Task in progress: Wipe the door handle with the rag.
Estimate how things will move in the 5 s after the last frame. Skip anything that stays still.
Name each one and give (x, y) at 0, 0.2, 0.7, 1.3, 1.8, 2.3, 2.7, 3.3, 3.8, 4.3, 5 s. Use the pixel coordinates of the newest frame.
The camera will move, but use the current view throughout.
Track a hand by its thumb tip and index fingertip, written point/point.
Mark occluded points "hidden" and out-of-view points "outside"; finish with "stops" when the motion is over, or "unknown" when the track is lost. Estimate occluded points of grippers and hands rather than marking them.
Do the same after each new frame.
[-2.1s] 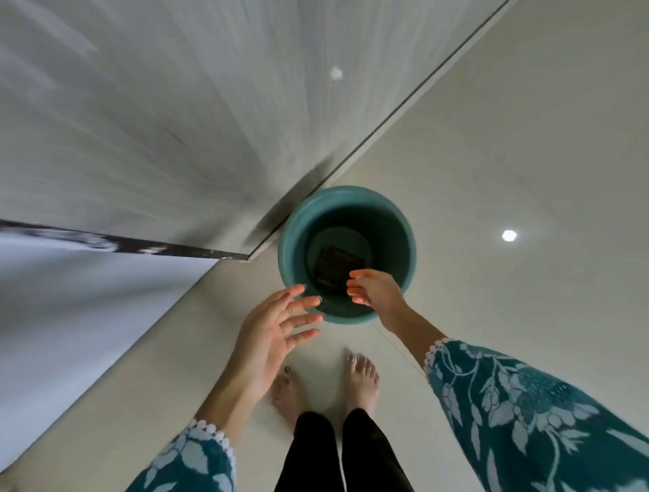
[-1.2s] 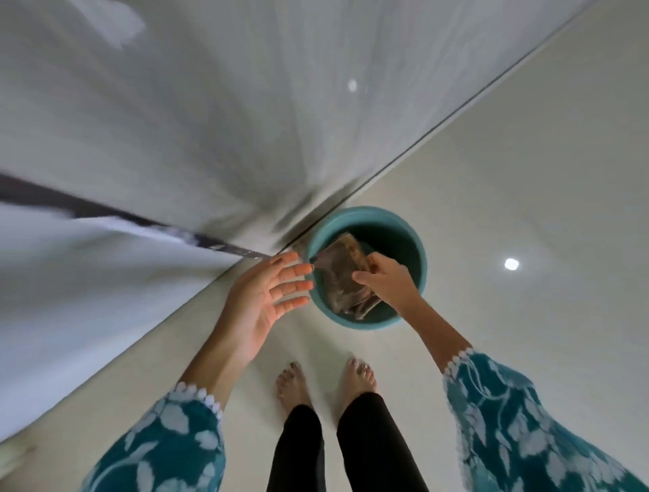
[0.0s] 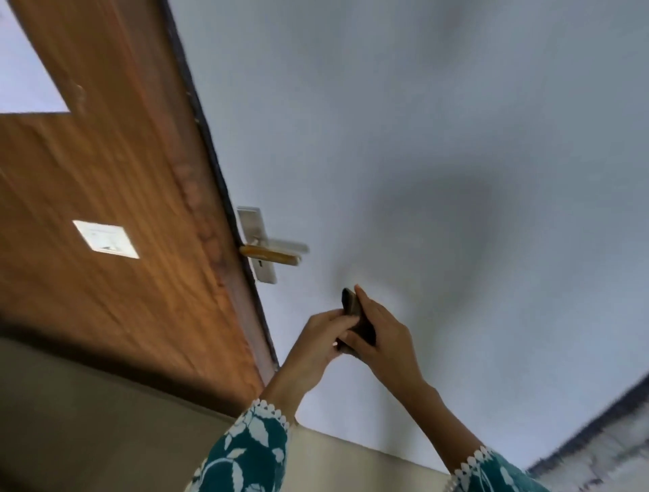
brown folded rag: (355, 319) (320, 301) (303, 257) (288, 251) (293, 261) (315, 265) (325, 270) (305, 279) (285, 294) (275, 295) (234, 288)
left hand: (356, 318)/(368, 321) (316, 296)/(322, 295) (202, 245)/(187, 224) (208, 224)/(189, 197) (203, 223)/(189, 196) (206, 224)/(190, 197) (204, 223)/(191, 199) (204, 222)/(192, 197) (204, 223)/(189, 197) stops
right hand: (341, 328)/(353, 287) (312, 306)/(315, 274) (299, 257)/(290, 243) (244, 239)/(244, 240) (253, 249)/(251, 242) (279, 249)/(274, 246) (303, 258)/(293, 256) (303, 273)/(292, 247) (291, 280)/(295, 264) (282, 280)/(284, 264) (236, 275)/(239, 256)

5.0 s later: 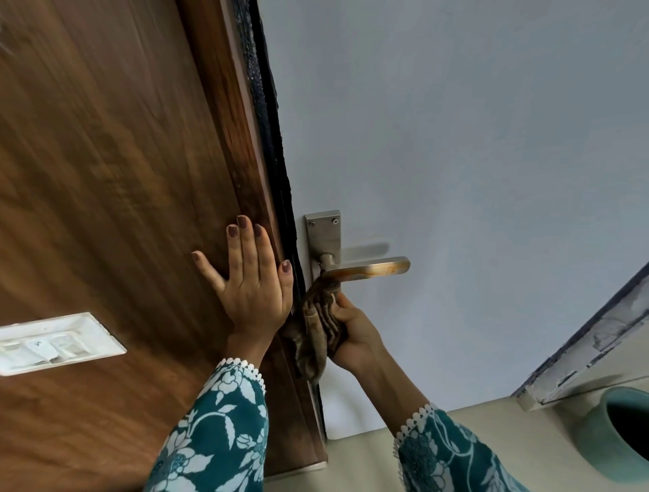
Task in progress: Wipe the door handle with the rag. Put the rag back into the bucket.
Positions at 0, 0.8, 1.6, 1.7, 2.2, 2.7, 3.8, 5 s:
brown folded rag: (315, 332) (409, 295) (371, 288) (350, 292) (354, 286) (378, 281) (382, 336) outside
left hand: (282, 257)/(254, 223) (281, 254)/(251, 220) (279, 255)/(249, 220) (278, 256)/(247, 220) (278, 256)/(248, 221) (278, 256)/(249, 223) (325, 309)/(318, 267) (605, 344)/(596, 341)
right hand: (320, 313)/(313, 285) (412, 280)/(414, 249) (367, 289)/(373, 269) (350, 298)/(355, 277) (351, 289)/(358, 269) (376, 284)/(384, 262) (390, 308)/(382, 291) outside

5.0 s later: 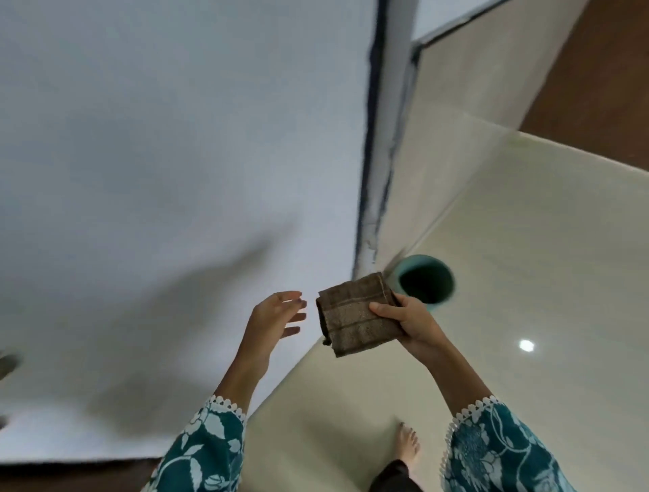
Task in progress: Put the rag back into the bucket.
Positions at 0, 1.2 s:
brown folded rag: (356, 314) (436, 282)
left hand: (301, 299)/(302, 294) (421, 258)/(423, 260)
right hand: (368, 309)/(365, 301) (441, 281)/(443, 284)

